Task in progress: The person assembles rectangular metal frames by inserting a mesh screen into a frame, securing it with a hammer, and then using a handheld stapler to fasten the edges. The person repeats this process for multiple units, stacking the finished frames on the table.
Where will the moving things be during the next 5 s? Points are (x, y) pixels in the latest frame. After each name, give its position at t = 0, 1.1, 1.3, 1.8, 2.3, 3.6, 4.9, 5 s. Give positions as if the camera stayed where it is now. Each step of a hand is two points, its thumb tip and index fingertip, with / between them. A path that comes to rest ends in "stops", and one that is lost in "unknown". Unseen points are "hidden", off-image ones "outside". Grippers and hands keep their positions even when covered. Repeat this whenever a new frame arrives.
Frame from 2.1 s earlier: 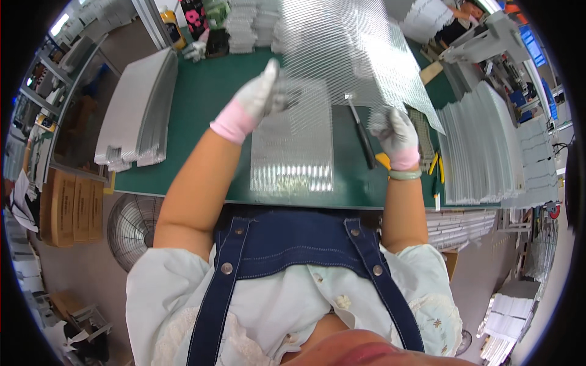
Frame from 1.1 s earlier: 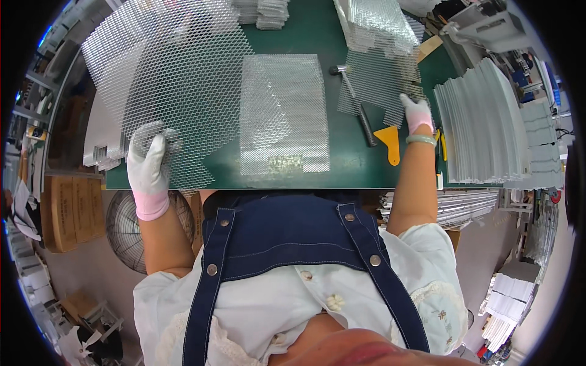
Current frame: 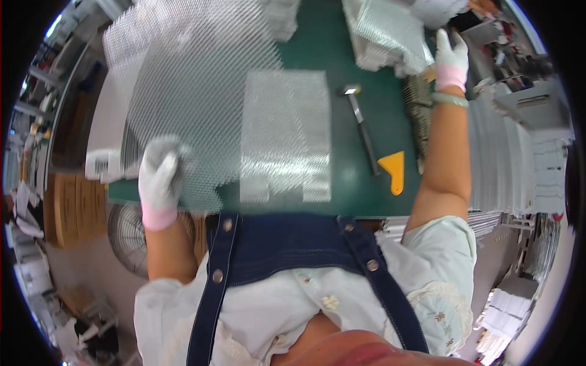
layered metal mesh panel: (287, 135) (285, 138) (285, 137) (288, 142) (287, 142) (285, 149) (280, 155) (282, 156)
left hand: (170, 158)/(174, 141) (264, 152)/(239, 140) (263, 153)/(238, 136) (267, 169)/(239, 137) (265, 173)/(235, 137) (273, 208)/(270, 201) (239, 192)/(226, 192) (249, 199)/(237, 203)
right hand: (435, 33)/(442, 36) (313, 170)/(338, 151) (316, 170)/(339, 148) (319, 173)/(339, 147) (321, 172)/(339, 147) (394, 156)/(400, 145) (338, 173)/(347, 157) (329, 184)/(337, 167)

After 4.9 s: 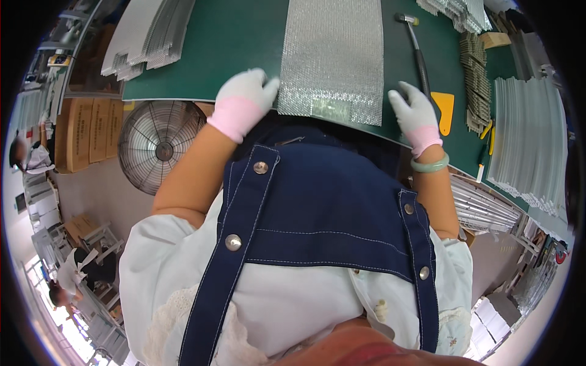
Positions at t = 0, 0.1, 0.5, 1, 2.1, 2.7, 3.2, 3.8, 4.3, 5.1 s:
layered metal mesh panel: (332, 55) (335, 57) (333, 54) (333, 50) (329, 6) stops
row of gray plastic latches: (475, 81) (475, 81) (475, 81) (475, 81) (475, 81) (471, 82) (472, 86) (471, 99) (471, 104) (474, 98)
left hand: (277, 82)/(261, 83) (286, 92)/(271, 96) (290, 95)/(273, 99) (288, 98)/(263, 95) (295, 144)/(285, 149) (489, 75)/(488, 62) (487, 75)/(480, 49) (486, 98)/(483, 67) (485, 98)/(483, 72) (468, 63)/(478, 36)
right hand: (391, 92)/(400, 83) (378, 102)/(389, 90) (367, 104)/(384, 86) (414, 96)/(430, 92) (483, 114)/(484, 98) (473, 104)/(479, 87) (472, 110)/(478, 95) (465, 125)/(473, 106) (446, 128)/(474, 112) (488, 138)/(492, 134)

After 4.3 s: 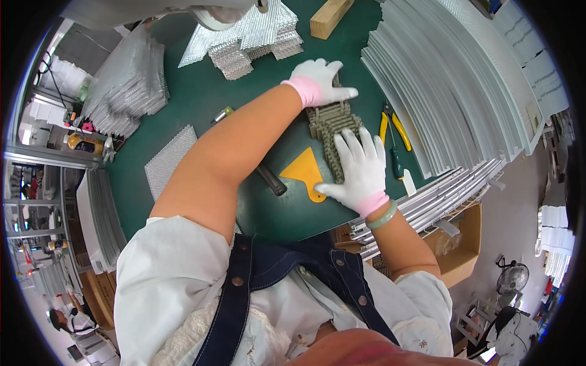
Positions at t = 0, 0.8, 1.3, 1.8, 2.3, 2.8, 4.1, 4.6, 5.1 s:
layered metal mesh panel: (171, 163) (171, 163) (171, 163) (202, 197) (214, 193) (216, 202) (214, 203) (229, 198) (224, 197)
gray plastic latch: hidden (354, 175) (357, 173) (285, 264) (231, 265) (229, 266) (223, 264) (220, 268) (216, 264)
left hand: (353, 95)/(336, 64) (239, 147)/(222, 102) (194, 280)/(187, 272) (206, 270)/(200, 263) (199, 259)/(218, 249) (204, 262)/(210, 257) (213, 267)/(226, 262) (214, 234)/(211, 213) (220, 238)/(219, 213)
right hand: (321, 186)/(340, 136) (371, 152)/(373, 143) (366, 177)/(364, 155) (293, 261)/(296, 247) (241, 265)/(238, 258) (237, 265)/(235, 257) (242, 250)/(245, 245) (223, 265)/(227, 269) (222, 259)/(223, 264)

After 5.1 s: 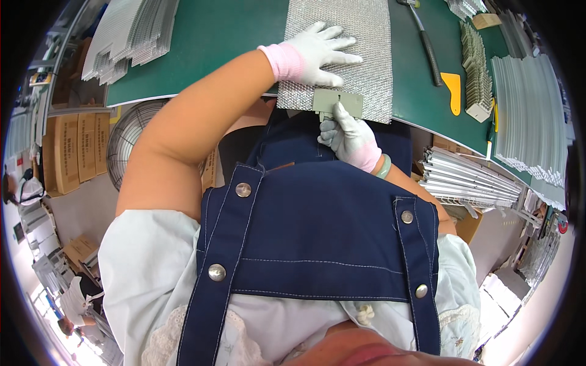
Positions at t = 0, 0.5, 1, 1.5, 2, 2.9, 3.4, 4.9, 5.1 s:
layered metal mesh panel: (341, 55) (342, 68) (347, 59) (352, 35) (345, 31) (345, 31) (336, 61) (327, 67) (328, 68)
gray plastic latch: (338, 103) (343, 120) (347, 115) (348, 100) (349, 84) (349, 84) (339, 122) (329, 114) (331, 116)
aluminum frame strip: hidden hidden hidden (432, 193) (443, 188) (343, 157) (334, 150) (326, 149) (328, 153)
left hand: (337, 83)/(360, 58) (341, 95)/(363, 73) (342, 88)/(365, 70) (350, 120)/(380, 91) (432, 216)/(447, 173) (286, 118)/(279, 104) (287, 114)/(268, 103) (279, 118)/(277, 122) (279, 122)/(279, 129)
right hand: (339, 104)/(326, 113) (343, 120)/(333, 128) (350, 112)/(334, 118) (426, 181)/(415, 180) (442, 188)/(424, 175) (400, 126)/(418, 91) (385, 123)/(404, 95) (382, 124)/(376, 124) (383, 124)/(377, 123)

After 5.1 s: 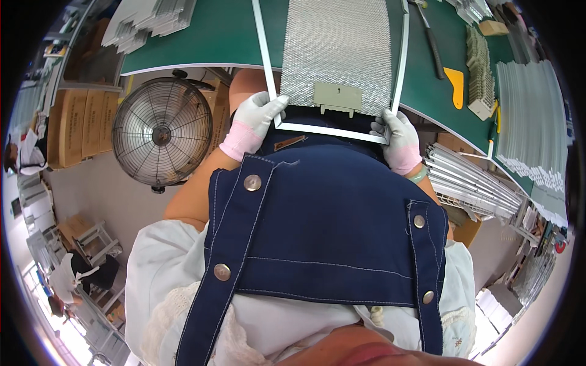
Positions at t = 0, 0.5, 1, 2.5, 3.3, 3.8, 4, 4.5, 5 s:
layered metal mesh panel: (337, 53) (338, 55) (336, 62) (338, 65) (336, 66) (343, 59) (331, 65) (338, 51) (345, 28)
gray plastic latch: (337, 97) (332, 99) (332, 101) (336, 105) (333, 104) (341, 114) (333, 130) (340, 123) (343, 122)
aluminum frame strip: (331, 133) (328, 132) (328, 125) (330, 122) (330, 119) (336, 130) (331, 146) (336, 139) (339, 140)
left hand: (286, 97)/(285, 105) (284, 87)/(289, 80) (292, 80)/(292, 78) (302, 101)/(300, 80) (295, 91)/(296, 86) (299, 94)/(306, 89) (293, 80)/(300, 76) (297, 59)/(303, 55) outside
right hand: (386, 109)/(381, 110) (380, 114)/(372, 107) (378, 106)/(374, 97) (371, 103)/(364, 100) (371, 108)/(363, 106) (390, 100)/(381, 99) (382, 108)/(371, 99) (389, 100)/(378, 96) (402, 100)/(397, 83)

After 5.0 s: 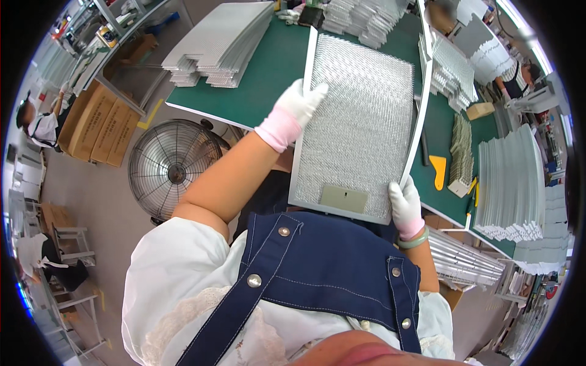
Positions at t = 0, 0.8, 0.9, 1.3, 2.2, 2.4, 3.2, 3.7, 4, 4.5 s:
layered metal mesh panel: (357, 124) (357, 116) (359, 114) (370, 122) (359, 192) (358, 195) (344, 192) (338, 190) (337, 181) (332, 189)
gray plastic latch: (344, 199) (343, 209) (343, 212) (414, 211) (433, 231) (431, 229) (424, 230) (421, 222) (420, 208) (412, 217)
aluminum frame strip: (339, 212) (339, 221) (340, 222) (419, 220) (438, 241) (438, 237) (431, 240) (428, 233) (428, 219) (419, 230)
left hand: (322, 87)/(317, 86) (315, 65)/(329, 66) (314, 62)/(329, 64) (329, 136)/(332, 106) (408, 172)/(396, 152) (389, 162)/(379, 136) (330, 132)/(321, 120) (309, 142)/(299, 126) (310, 139)/(302, 130) (318, 141)/(300, 121)
right hand: (391, 184)/(389, 170) (395, 198)/(393, 173) (396, 199)/(393, 173) (443, 179)/(434, 159) (421, 164)/(433, 161) (413, 164)/(429, 168) (407, 162)/(422, 163) (364, 140)/(374, 142) (350, 127)/(350, 124) (340, 132)/(357, 137)

